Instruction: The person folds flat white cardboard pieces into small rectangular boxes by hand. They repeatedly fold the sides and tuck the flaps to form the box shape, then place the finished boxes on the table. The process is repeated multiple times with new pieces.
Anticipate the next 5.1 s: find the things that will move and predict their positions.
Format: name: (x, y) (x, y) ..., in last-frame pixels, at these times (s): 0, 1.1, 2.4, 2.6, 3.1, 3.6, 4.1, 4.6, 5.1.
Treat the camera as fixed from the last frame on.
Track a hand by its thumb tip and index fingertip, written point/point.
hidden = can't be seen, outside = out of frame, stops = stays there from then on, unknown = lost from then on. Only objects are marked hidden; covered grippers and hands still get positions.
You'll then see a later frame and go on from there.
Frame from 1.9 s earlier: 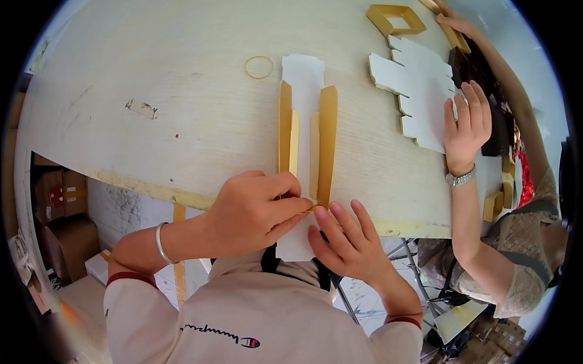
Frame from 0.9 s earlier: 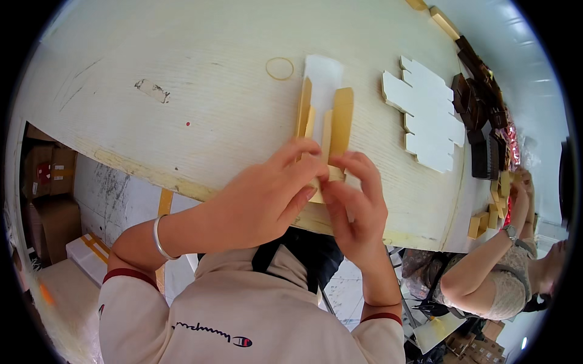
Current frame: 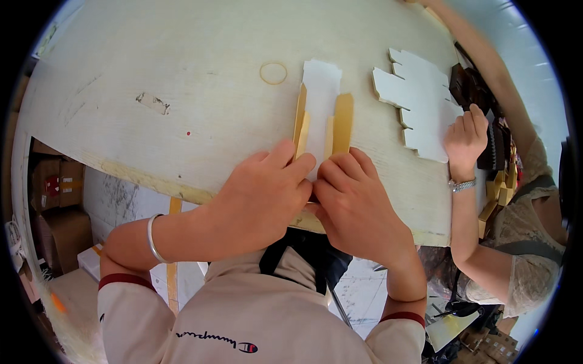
gold and white cardboard box: (318, 136) (314, 178) (315, 160) (312, 161) (310, 152) (314, 153) stops
left hand: (288, 204)/(286, 195) (263, 182)/(292, 159) (276, 221)/(288, 206) (277, 217)/(288, 202) (307, 204)/(312, 197) (307, 205)/(312, 201) (308, 208)/(312, 205) (305, 205)/(310, 201) (295, 207)/(301, 204)
right hand: (316, 204)/(321, 201) (268, 219)/(269, 189) (337, 221)/(328, 202) (331, 216)/(333, 202) (321, 204)/(325, 194) (329, 113)/(331, 111) (334, 118)/(332, 114) (333, 115)/(331, 109) (319, 240)/(319, 240)

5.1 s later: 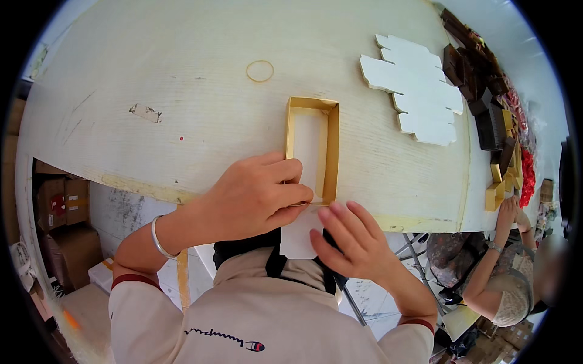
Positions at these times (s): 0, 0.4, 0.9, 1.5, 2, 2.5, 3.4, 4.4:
gold and white cardboard box: (311, 151) (313, 152) (311, 149) (311, 156) (297, 164) (285, 167) outside outside
left hand: (295, 204)/(300, 200) (302, 215)/(308, 186) (308, 209)/(303, 189) (287, 210)/(293, 202) (277, 189)/(306, 140) (266, 177)/(302, 133) (284, 189)/(295, 159) (395, 122)/(400, 109)
right hand: (323, 236)/(322, 235) (320, 213)/(324, 199) (325, 207)/(323, 191) (329, 218)/(326, 211) (324, 221)/(318, 199) (304, 220)/(313, 213) (393, 147)/(408, 120) (424, 132)/(427, 127)

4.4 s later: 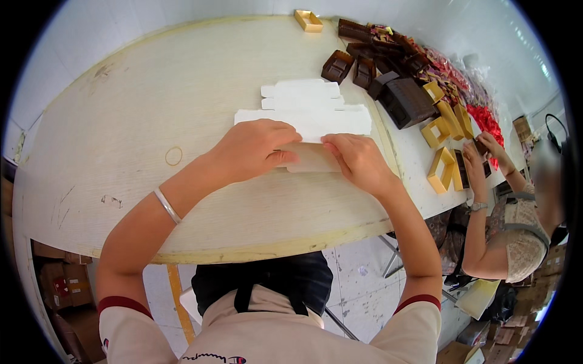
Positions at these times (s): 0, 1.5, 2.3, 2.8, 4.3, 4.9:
white cardboard box blank with gold underside: (305, 123) (215, 207) (218, 223) (207, 215) (206, 236) (201, 229)
left hand: (290, 155)/(293, 142) (217, 246)/(212, 233) (222, 251)/(216, 246) (182, 213)/(195, 200) (204, 266)/(210, 255) (194, 223)/(207, 204)
right hand: (327, 151)/(327, 144) (260, 231)/(255, 221) (261, 254)/(246, 241) (244, 269)/(233, 237) (239, 262)/(237, 250) (243, 238)/(228, 228)

